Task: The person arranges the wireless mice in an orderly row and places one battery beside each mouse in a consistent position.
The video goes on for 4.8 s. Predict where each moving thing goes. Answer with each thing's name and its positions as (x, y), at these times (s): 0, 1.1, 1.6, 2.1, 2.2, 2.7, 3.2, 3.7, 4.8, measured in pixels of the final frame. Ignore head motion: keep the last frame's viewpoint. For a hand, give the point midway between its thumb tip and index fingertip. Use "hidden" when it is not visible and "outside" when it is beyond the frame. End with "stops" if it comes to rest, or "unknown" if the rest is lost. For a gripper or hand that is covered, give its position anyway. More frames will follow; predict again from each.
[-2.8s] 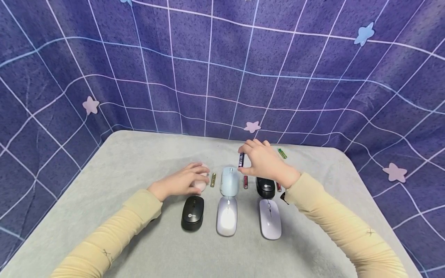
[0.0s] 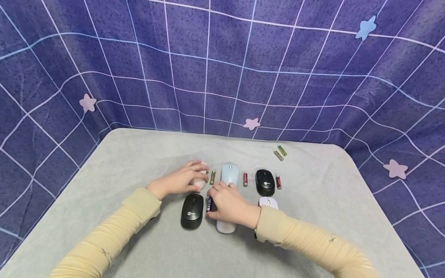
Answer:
right hand: (203, 205) (203, 209) (202, 210) (205, 199) (207, 196) (217, 182) (228, 164) (239, 155) (260, 146)

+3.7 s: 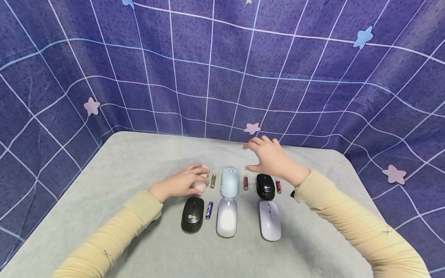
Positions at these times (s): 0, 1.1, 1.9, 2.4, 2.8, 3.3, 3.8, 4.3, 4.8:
right hand: (240, 158) (260, 150) (266, 153) (268, 158) stops

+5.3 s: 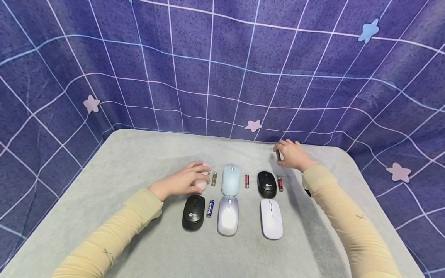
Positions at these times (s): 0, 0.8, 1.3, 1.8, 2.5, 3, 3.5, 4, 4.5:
gold battery: (278, 155) (276, 152) (274, 152) (273, 154) (270, 162) (262, 177) (257, 190) (253, 202) (250, 207)
right hand: (272, 156) (270, 154) (268, 153) (266, 155) (263, 164) (256, 178) (251, 193) (246, 204) (244, 210)

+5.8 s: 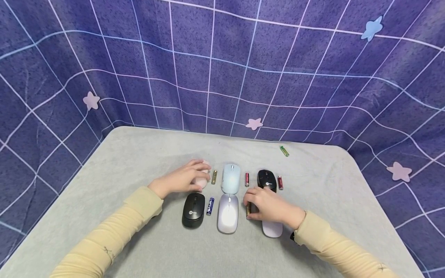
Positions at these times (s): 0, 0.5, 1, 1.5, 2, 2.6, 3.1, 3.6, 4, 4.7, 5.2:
right hand: (242, 212) (241, 208) (244, 197) (250, 182) (257, 169) (267, 157) (271, 150) (277, 148) (282, 150) stops

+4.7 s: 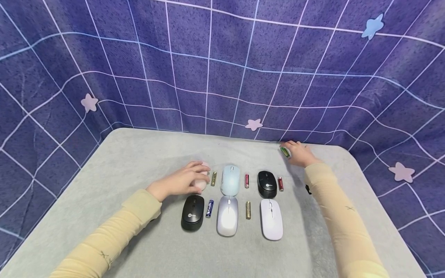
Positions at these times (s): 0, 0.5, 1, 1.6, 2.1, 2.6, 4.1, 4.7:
green battery: (285, 152) (285, 153) (285, 152) (285, 152) (286, 152) (287, 152) (290, 164) (291, 178)
right hand: (281, 153) (280, 153) (280, 153) (280, 153) (281, 154) (281, 154) (285, 166) (285, 178)

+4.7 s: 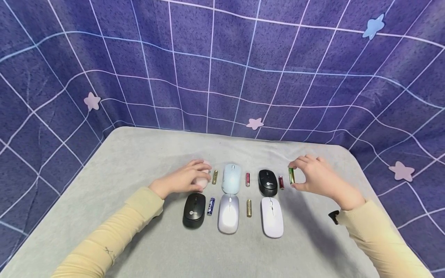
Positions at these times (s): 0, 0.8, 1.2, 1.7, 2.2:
green battery: (292, 175) (292, 198) (289, 204) (286, 210) (286, 210)
right hand: (286, 177) (286, 198) (284, 206) (281, 211) (281, 212)

